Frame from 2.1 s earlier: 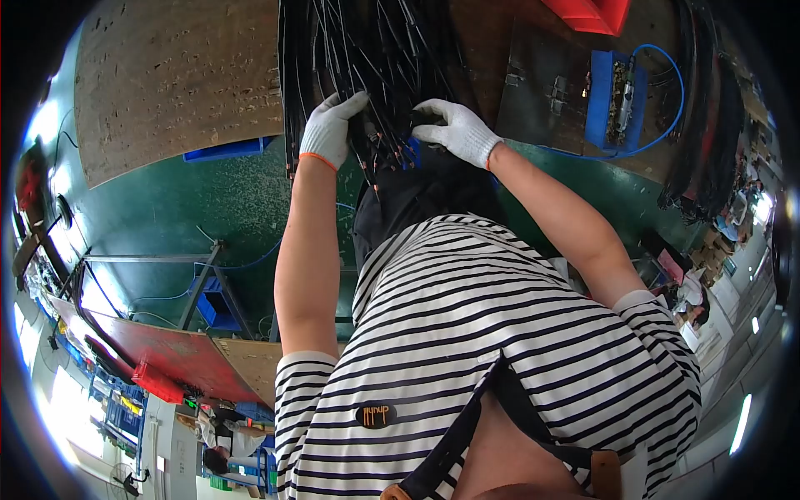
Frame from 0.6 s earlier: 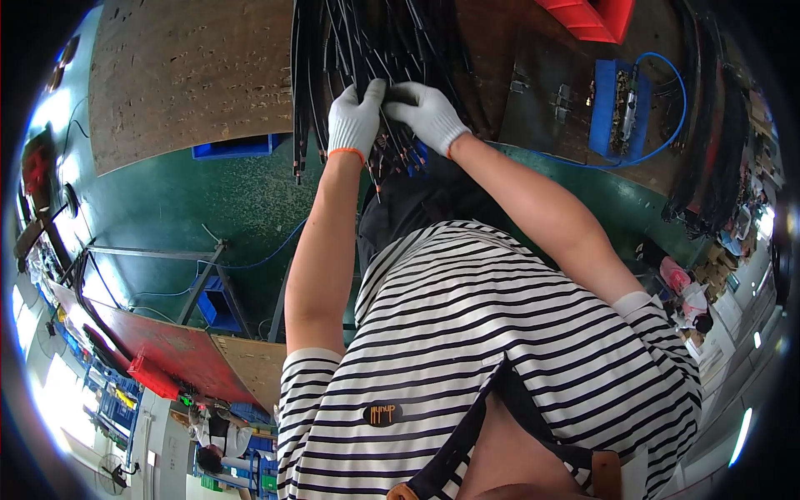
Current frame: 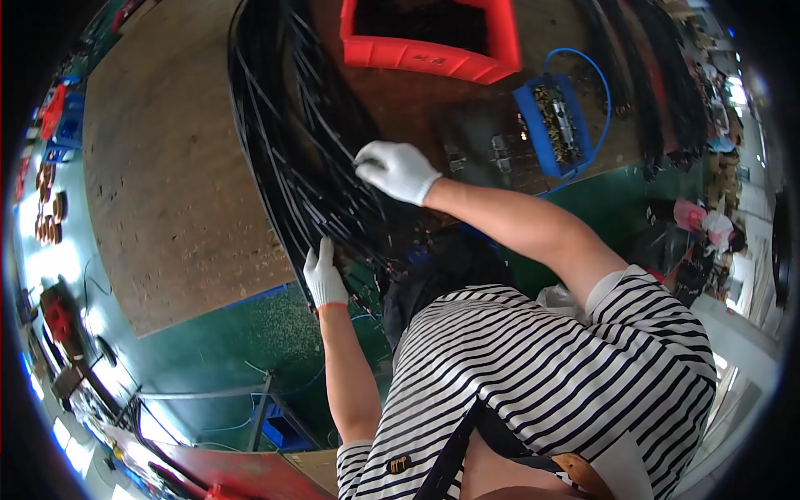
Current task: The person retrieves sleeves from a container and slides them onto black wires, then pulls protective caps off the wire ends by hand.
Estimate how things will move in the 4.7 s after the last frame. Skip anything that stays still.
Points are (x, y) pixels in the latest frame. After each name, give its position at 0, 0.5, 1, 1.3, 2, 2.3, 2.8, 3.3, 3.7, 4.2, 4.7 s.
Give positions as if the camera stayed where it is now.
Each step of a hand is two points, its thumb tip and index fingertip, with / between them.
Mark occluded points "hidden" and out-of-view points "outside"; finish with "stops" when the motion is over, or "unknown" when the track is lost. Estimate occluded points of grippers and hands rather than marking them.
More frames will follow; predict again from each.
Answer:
bundle of black wires: (285, 175) (283, 139) (300, 144) (297, 158) (290, 142) (292, 133) (289, 133) (287, 142) (295, 163) (312, 186) (315, 184)
handful of black sleeves: hidden hidden hidden hidden hidden (431, 15) (421, 17) (409, 19) (440, 12) (442, 196) (498, 226)
left hand: (325, 238)/(331, 245) (339, 222)/(347, 229) (355, 205)/(366, 213) (347, 211)/(358, 216) (344, 215)/(353, 217) (345, 211)/(354, 212) (346, 213)/(356, 212) (344, 218)/(354, 215) (330, 223)/(341, 226) (354, 216)/(359, 213) (362, 202)/(369, 205)
right hand: (362, 169)/(363, 162) (447, 30)/(437, 10) (402, 13)/(431, 4) (409, 19)/outside (449, 21)/(445, 22) (433, 22)/(429, 15) (427, 21)/(417, 14) (420, 23)/(410, 20) (435, 6)/(433, 4) (418, 196)/(408, 188) (479, 231)/(470, 212)

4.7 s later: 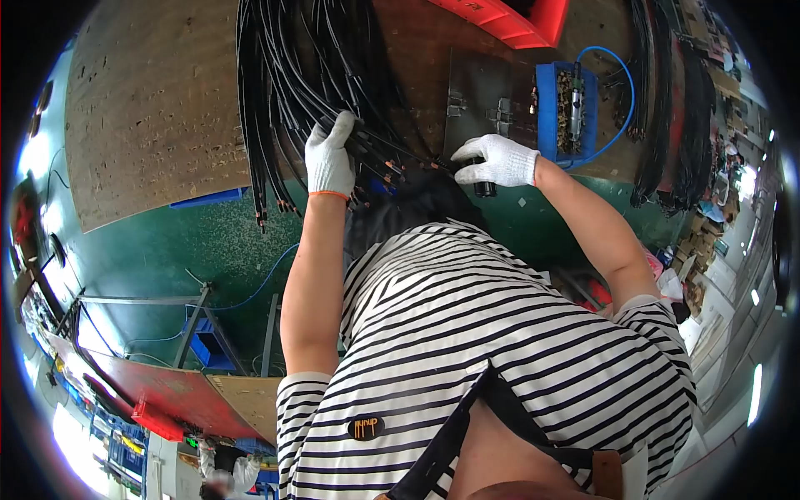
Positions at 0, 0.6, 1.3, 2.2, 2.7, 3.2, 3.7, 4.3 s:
bundle of black wires: (300, 81) (295, 78) (288, 89) (279, 94) (283, 95) (283, 102) (288, 101) (282, 106)
handful of black sleeves: (482, 182) (489, 193) (362, 128) (341, 121) (345, 128) (410, 153) (420, 165) (351, 133)
left hand: (345, 113)/(351, 118) (341, 115)/(345, 120) (326, 125)/(333, 131) (322, 124)/(325, 123) (316, 125)/(330, 118) (315, 121)/(321, 128) (332, 118)/(336, 120) (310, 129)/(326, 140)
right hand: (462, 180)/(456, 159) (469, 193)/(463, 173) (336, 121)/(338, 121) (317, 115)/(318, 97) (325, 105)/(327, 106) (403, 172)/(401, 144) (412, 186)/(413, 164) (324, 137)/(334, 127)

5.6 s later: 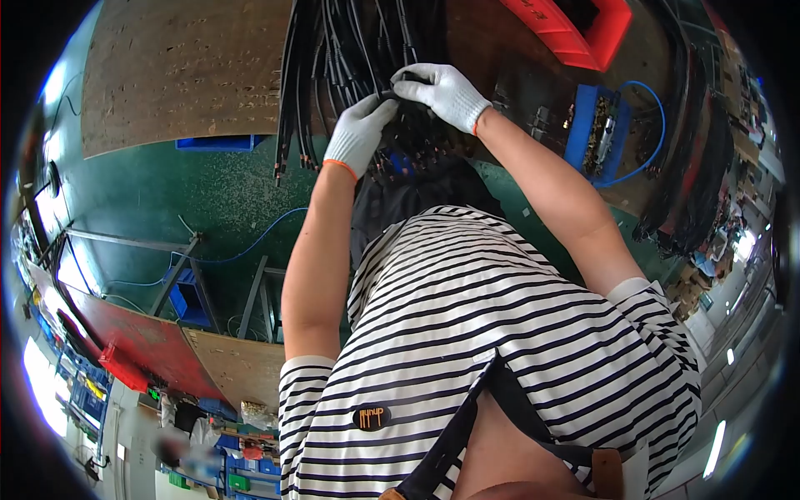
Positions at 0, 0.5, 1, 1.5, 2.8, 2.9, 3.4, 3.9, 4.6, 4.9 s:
bundle of black wires: (344, 56) (352, 45) (358, 49) (342, 73) (303, 48) (305, 44) (307, 26) (321, 37) (334, 68) (334, 67)
handful of black sleeves: (412, 105) (461, 143) (428, 125) (396, 105) (461, 97) (473, 107) (475, 124) (439, 135) (412, 169) (404, 173)
left hand: (392, 96)/(399, 101) (380, 77)/(388, 78) (417, 91)/(420, 98) (409, 144)/(407, 131) (307, 104)/(272, 93) (310, 106)/(277, 94) (292, 96)/(275, 91) (319, 79)/(323, 83) (338, 91)/(340, 96) (341, 90)/(341, 95)
right hand: (398, 90)/(395, 88) (455, 159)/(448, 138) (415, 140)/(413, 133) (371, 99)/(378, 87) (448, 89)/(448, 78) (460, 97)/(460, 87) (464, 115)/(464, 104) (431, 115)/(422, 114) (401, 189)/(394, 167) (395, 195)/(393, 168)

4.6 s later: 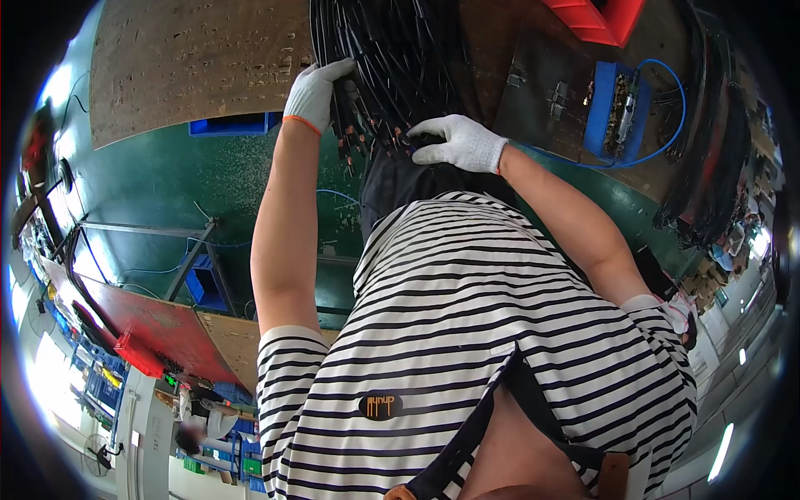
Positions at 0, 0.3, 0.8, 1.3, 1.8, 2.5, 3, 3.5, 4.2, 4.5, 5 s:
bundle of black wires: (344, 40) (343, 39) (335, 27) (306, 30) (328, 32) (335, 31) (332, 25) (302, 27) outside outside outside
handful of black sleeves: (428, 140) (420, 144) (371, 80) (362, 35) (405, 112) (415, 128) (383, 104) (342, 18) hidden hidden hidden
left hand: (348, 62)/(351, 68) (351, 61)/(352, 66) (350, 58)/(350, 68) (311, 61)/(317, 68) (335, 58)/(342, 63) (339, 56)/(346, 60) (348, 60)/(347, 62) (318, 54)/(316, 69) (338, 52)/(343, 54) (362, 36)/(365, 45) (379, 32)/(383, 38)
right hand: (417, 160)/(409, 138) (410, 166)/(408, 139) (354, 91)/(363, 84) (356, 10)/(348, 22) (400, 134)/(391, 93) (411, 149)/(399, 110) (372, 119)/(369, 97) (325, 28)/(344, 9) outside outside outside

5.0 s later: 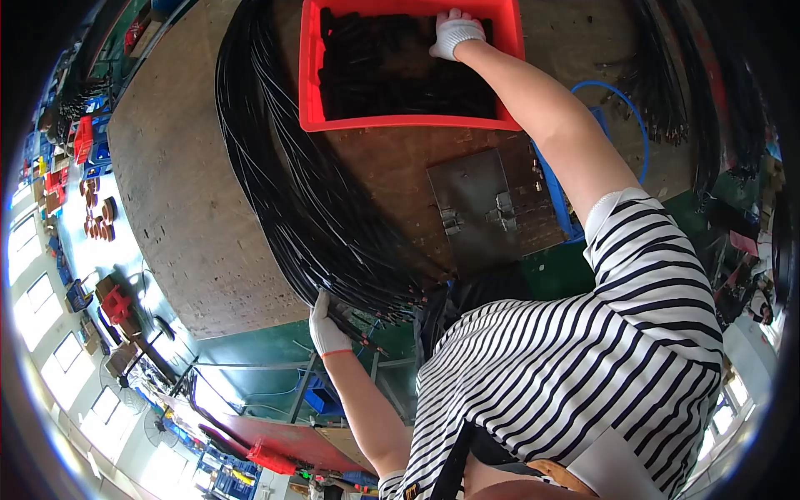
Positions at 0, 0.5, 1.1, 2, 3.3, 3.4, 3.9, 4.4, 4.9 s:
bundle of black wires: (275, 219) (276, 222) (278, 225) (279, 233) (296, 288) (294, 294) (298, 297) (299, 286) (286, 298)
handful of black sleeves: hidden (421, 33) (390, 30) (407, 57) (375, 318) (381, 322) (380, 328) (331, 290) (312, 291)
left hand: (322, 291)/(326, 293) (322, 289)/(328, 293) (323, 289)/(330, 293) (326, 291)/(331, 291) (319, 305)/(323, 300) (317, 307)/(321, 302) (319, 307)/(323, 301) (317, 301)/(330, 299) (304, 312)/(315, 311)
right hand: (435, 49)/(445, 16) (436, 47)/(427, 30) (388, 37)/(399, 21) (408, 71)/(414, 55) (377, 335)/(366, 319) (386, 340)/(374, 323) (382, 345)/(376, 325) (328, 308)/(330, 287) (294, 293)/(293, 278)

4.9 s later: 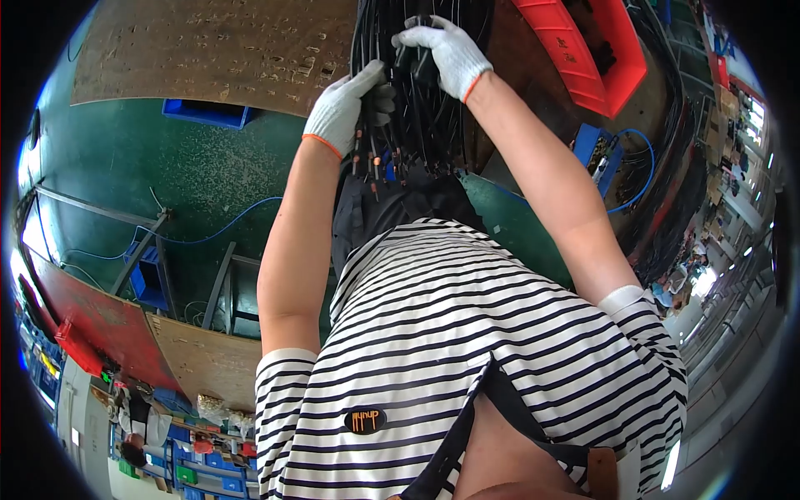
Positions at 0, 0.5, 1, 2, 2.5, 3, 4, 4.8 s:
bundle of black wires: (372, 35) (386, 47) (389, 55) (392, 54) (373, 48) (388, 49) (375, 48) (393, 46)
handful of black sleeves: (422, 56) (430, 88) (465, 136) (442, 134) (412, 38) (431, 60) (406, 61) (478, 152)
left hand: (380, 67)/(385, 82) (399, 82)/(402, 90) (392, 87)/(398, 87) (426, 93)/(415, 96) (371, 76)/(375, 89) (410, 89)/(407, 91) (370, 78)/(381, 83) (398, 70)/(401, 73)
right hand: (403, 37)/(404, 28) (411, 76)/(412, 63) (453, 148)/(448, 123) (427, 144)/(422, 129) (391, 38)/(403, 27) (429, 35)/(439, 34) (397, 74)/(398, 59) (468, 170)/(461, 149)

